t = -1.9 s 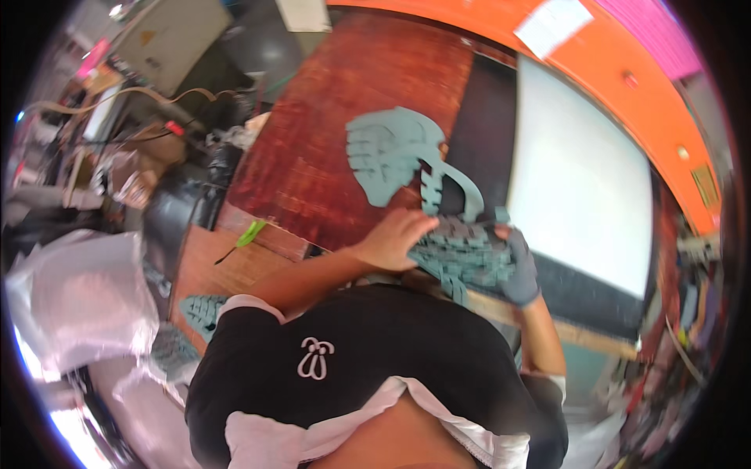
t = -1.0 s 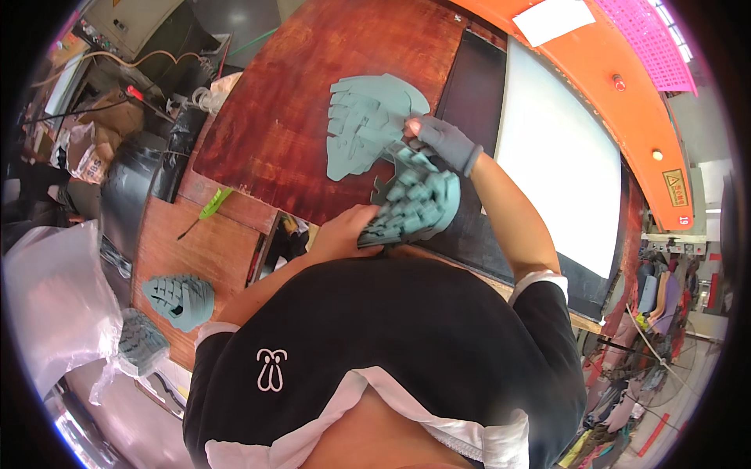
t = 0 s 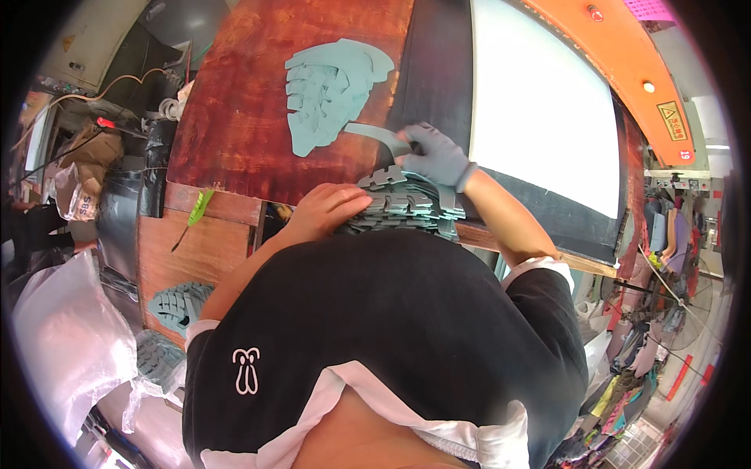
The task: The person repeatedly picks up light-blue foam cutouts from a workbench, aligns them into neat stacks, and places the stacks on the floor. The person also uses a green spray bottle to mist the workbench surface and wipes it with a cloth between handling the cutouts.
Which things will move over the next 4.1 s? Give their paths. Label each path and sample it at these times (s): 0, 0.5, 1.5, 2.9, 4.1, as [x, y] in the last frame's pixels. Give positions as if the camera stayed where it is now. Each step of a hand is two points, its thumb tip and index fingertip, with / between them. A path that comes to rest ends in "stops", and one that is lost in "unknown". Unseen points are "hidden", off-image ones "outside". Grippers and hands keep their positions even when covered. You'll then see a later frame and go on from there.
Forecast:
stack of light-blue foam cutouts: [401, 204] [397, 206] [395, 209] [396, 204] [384, 192]
left hand: [357, 232]/[368, 199] [357, 230]/[360, 195] [407, 163]/[409, 161] [398, 148]/[397, 144] [339, 228]/[346, 185]
right hand: [400, 158]/[401, 142] [425, 163]/[428, 165] [435, 169]/[427, 172] [438, 166]/[431, 171] [440, 201]/[450, 173]

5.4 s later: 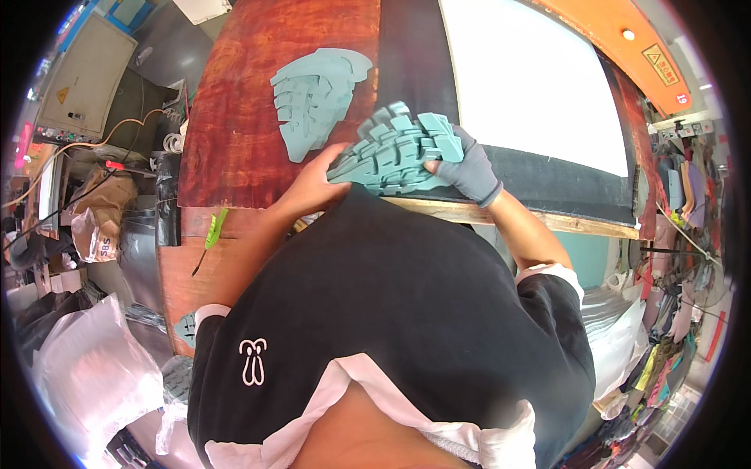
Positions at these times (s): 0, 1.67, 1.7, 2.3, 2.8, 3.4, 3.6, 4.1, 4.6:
stack of light-blue foam cutouts: [395, 152] [385, 123] [385, 125] [368, 155] [351, 154] [355, 150] [349, 147] [319, 163] [298, 188]
left hand: [349, 186]/[351, 150] [359, 149]/[366, 108] [366, 158]/[366, 109] [338, 178]/[375, 143] [279, 165]/[376, 155] [295, 133]/[362, 111] [308, 128]/[367, 115] [333, 211]/[351, 144] [305, 237]/[356, 188]
right hand: [428, 166]/[431, 139] [401, 118]/[388, 93] [401, 124]/[388, 98] [391, 147]/[371, 116] [369, 130]/[346, 122] [356, 116]/[365, 59] [329, 113]/[331, 61] [316, 144]/[294, 100] [290, 178]/[281, 163]

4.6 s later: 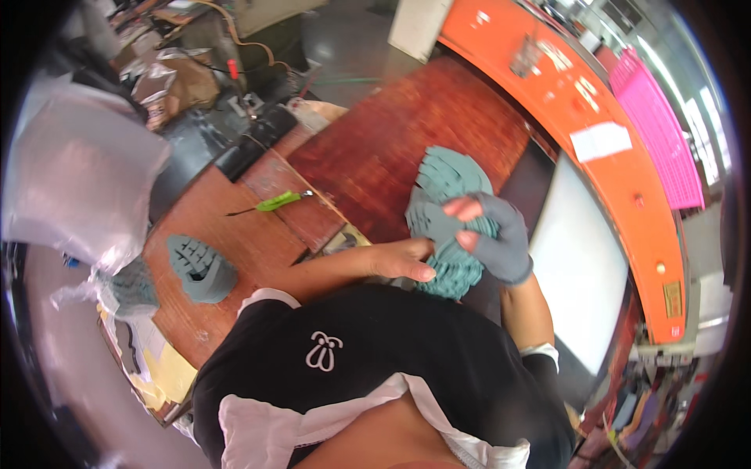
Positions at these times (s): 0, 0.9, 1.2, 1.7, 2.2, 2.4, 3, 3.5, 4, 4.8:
stack of light-blue foam cutouts: [446, 244] [320, 246] [239, 285] [237, 305] [246, 213] [388, 152] [541, 334] [536, 304] [522, 258] [516, 258]
green air blow gun: [278, 202] [278, 202] [271, 205] [285, 194] [413, 218] [467, 327] [434, 384] [438, 374] [443, 380] [436, 389]
left hand: [428, 276]/[457, 270] [319, 262]/[353, 226] [246, 292]/[260, 259] [252, 309]/[258, 290] [227, 208]/[253, 184] [382, 132]/[415, 134] [569, 311]/[561, 336] [554, 287]/[553, 308] [514, 296]/[550, 287] [530, 214]/[540, 250]
right hand: [462, 237]/[462, 223] [352, 162]/[344, 156] [277, 226]/[273, 206] [296, 204]/[291, 186] [411, 240]/[396, 203] [452, 335]/[463, 309] [426, 386]/[435, 390] [423, 370]/[437, 374] [423, 371]/[437, 378] [420, 379]/[429, 380]

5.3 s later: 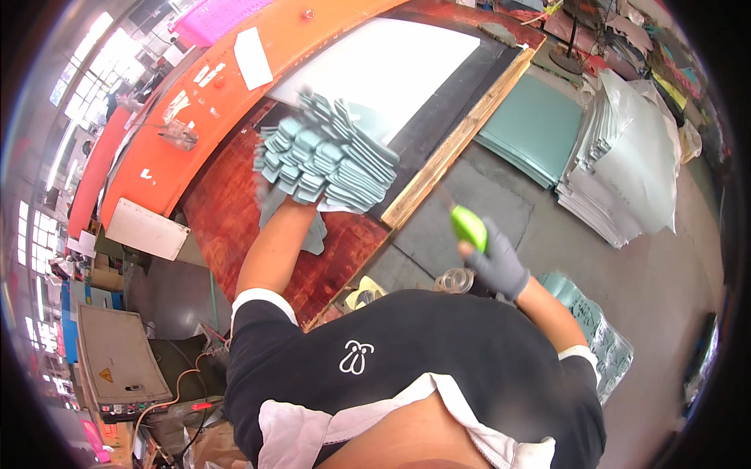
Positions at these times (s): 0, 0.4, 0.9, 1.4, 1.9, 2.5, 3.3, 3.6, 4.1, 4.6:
stack of light-blue foam cutouts: [325, 158] [341, 160] [347, 164] [260, 144] [243, 161] [297, 117] [313, 216] [311, 220] [319, 218] [327, 198]
green air blow gun: [468, 227] [454, 218] [475, 208] [449, 226] [447, 222] [442, 235] [513, 154] [532, 158] [517, 130] [496, 112]
left hand: [365, 144]/[345, 107] [375, 152]/[377, 116] [361, 160]/[362, 149] [215, 118]/[221, 142] [204, 101]/[220, 105] [239, 103]/[266, 85] [274, 202]/[306, 195] [271, 210]/[305, 201] [283, 220]/[325, 203] [321, 228]/[345, 182]
right hand: [460, 248]/[467, 231] [442, 246]/[455, 229] [467, 222]/[470, 216] [446, 247]/[447, 234] [440, 245]/[439, 231] [440, 258]/[441, 236] [501, 161]/[503, 166] [520, 160]/[518, 166] [505, 136]/[500, 146] [485, 118]/[482, 127]

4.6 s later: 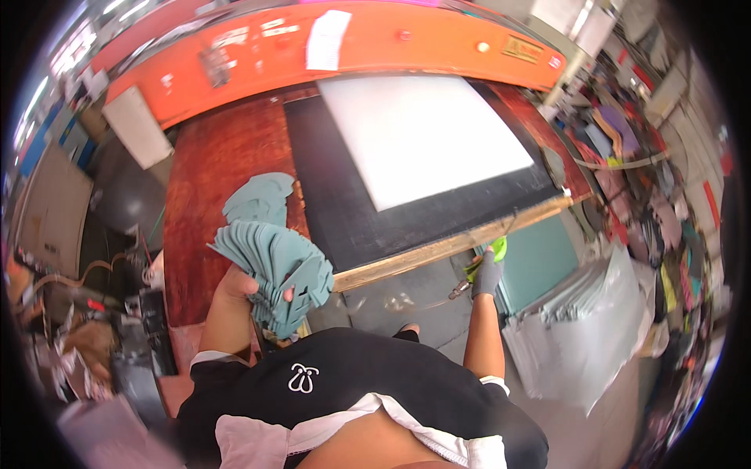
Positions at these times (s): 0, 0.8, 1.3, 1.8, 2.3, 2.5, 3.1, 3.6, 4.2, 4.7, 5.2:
stack of light-blue foam cutouts: [276, 270] [227, 416] [236, 440] [227, 432] [225, 432] [221, 431] [211, 437] [206, 439] [201, 435] [211, 425] [224, 421]
green air blow gun: [496, 250] [267, 305] [190, 377] [203, 379] stops
left hand: [254, 296]/[302, 263] [213, 419]/[227, 401] [223, 439]/[228, 422] [228, 442]/[225, 402] [214, 446]/[227, 417] [211, 441]/[226, 416] [206, 447]/[215, 416] [180, 434]/[190, 412] [177, 432]/[184, 409] [199, 428]/[209, 400] [239, 433]/[240, 399]
right hand: [483, 246]/[475, 251] [272, 324]/[260, 311] [206, 375]/[198, 358] [205, 410]/[192, 408] [223, 408]/[207, 398] [222, 408]/[208, 395] [190, 407]/[189, 399] [201, 408]/[185, 390] [186, 382]/[177, 381] [211, 404]/[191, 394] [244, 412]/[184, 398]

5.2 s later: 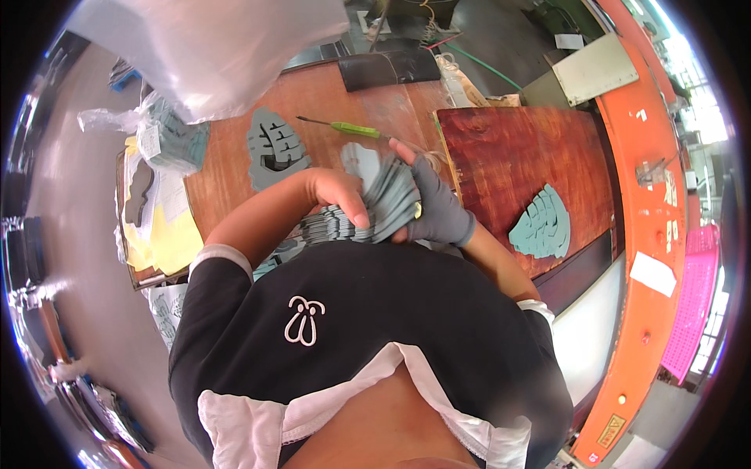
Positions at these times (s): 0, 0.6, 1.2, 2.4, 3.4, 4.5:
stack of light-blue foam cutouts: [370, 202] [366, 224] [348, 219] [302, 224] [267, 235] [323, 198]
left hand: [362, 228]/[399, 224] [369, 237]/[412, 239] [335, 173]/[378, 212] [297, 250]/[291, 212] [300, 264]/[279, 250] [309, 229]/[312, 204]
right hand: [389, 235]/[398, 147] [399, 249]/[402, 172] [368, 222]/[371, 188] [298, 156]/[300, 152] [298, 134]/[295, 117] [322, 189]/[316, 170]

